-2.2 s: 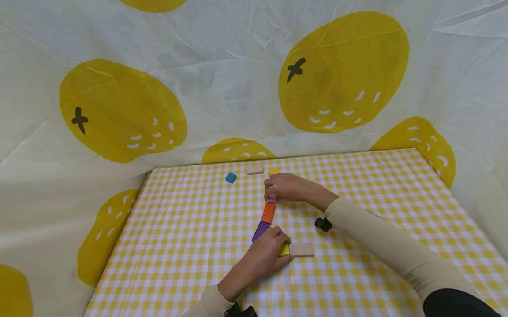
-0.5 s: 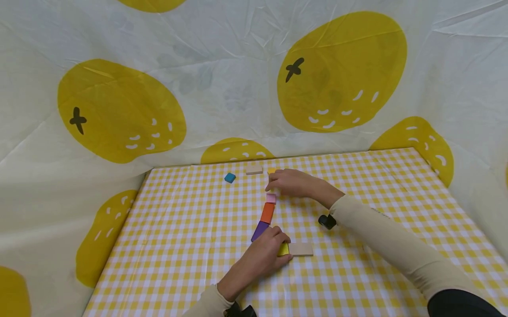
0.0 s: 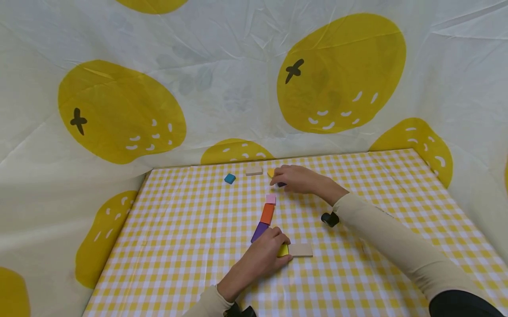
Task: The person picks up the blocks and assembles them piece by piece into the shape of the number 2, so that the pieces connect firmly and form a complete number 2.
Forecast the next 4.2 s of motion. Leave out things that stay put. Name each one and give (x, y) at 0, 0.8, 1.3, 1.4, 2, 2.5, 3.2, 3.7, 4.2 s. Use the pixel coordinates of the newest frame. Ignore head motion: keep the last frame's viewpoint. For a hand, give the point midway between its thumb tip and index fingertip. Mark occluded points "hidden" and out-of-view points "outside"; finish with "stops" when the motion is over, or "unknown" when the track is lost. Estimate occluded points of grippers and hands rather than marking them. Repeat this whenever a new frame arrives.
small dark purple square block: (281, 184) (281, 184) (281, 181) (281, 182) (279, 182) (276, 183) (274, 184) (272, 185) (270, 188)

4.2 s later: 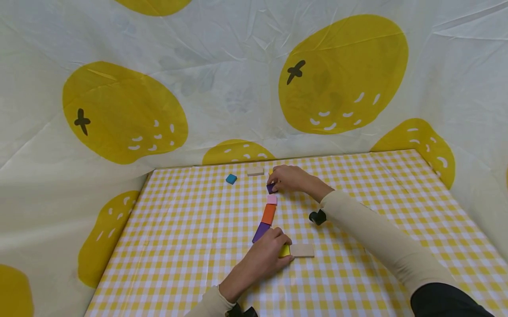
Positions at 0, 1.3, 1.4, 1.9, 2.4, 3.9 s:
right hand: (275, 188) (273, 191) (273, 191) (274, 191) (275, 189) (277, 173)

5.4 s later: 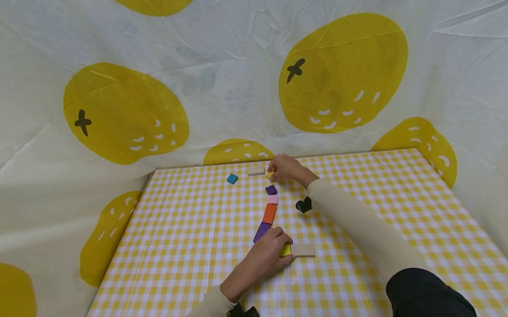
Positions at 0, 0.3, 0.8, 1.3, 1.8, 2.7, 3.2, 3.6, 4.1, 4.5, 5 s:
right hand: (274, 176) (272, 178) (268, 182) (267, 183) (268, 184) (269, 184) (268, 177) (265, 170) stops

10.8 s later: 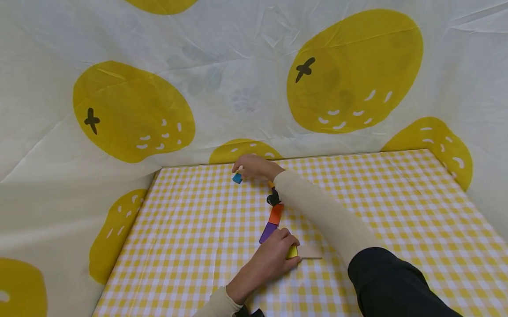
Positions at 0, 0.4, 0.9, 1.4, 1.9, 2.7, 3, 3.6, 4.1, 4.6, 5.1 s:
small teal square block: (237, 178) (237, 179) (241, 179) (245, 179) (245, 179) (247, 179) stops
left hand: (305, 254) (305, 254) (305, 253) (305, 254) (305, 254) (305, 253) (305, 254) (306, 254) (305, 255) (274, 222) (254, 214)
right hand: (241, 175) (242, 178) (247, 177) (248, 180) (249, 181) (250, 181) (250, 181) (248, 176) (253, 170) (273, 169) (293, 177)

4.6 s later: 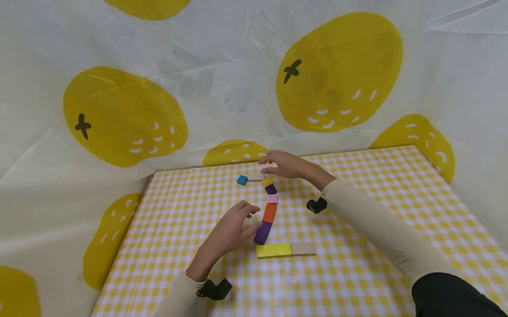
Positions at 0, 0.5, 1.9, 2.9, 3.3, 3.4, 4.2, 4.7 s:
left hand: (266, 220) (247, 213) (244, 221) (247, 225) (248, 227) (248, 227) (262, 224) (270, 223)
right hand: (265, 169) (285, 176) (304, 199) (313, 207) (313, 211) (313, 212) (310, 218) (308, 220)

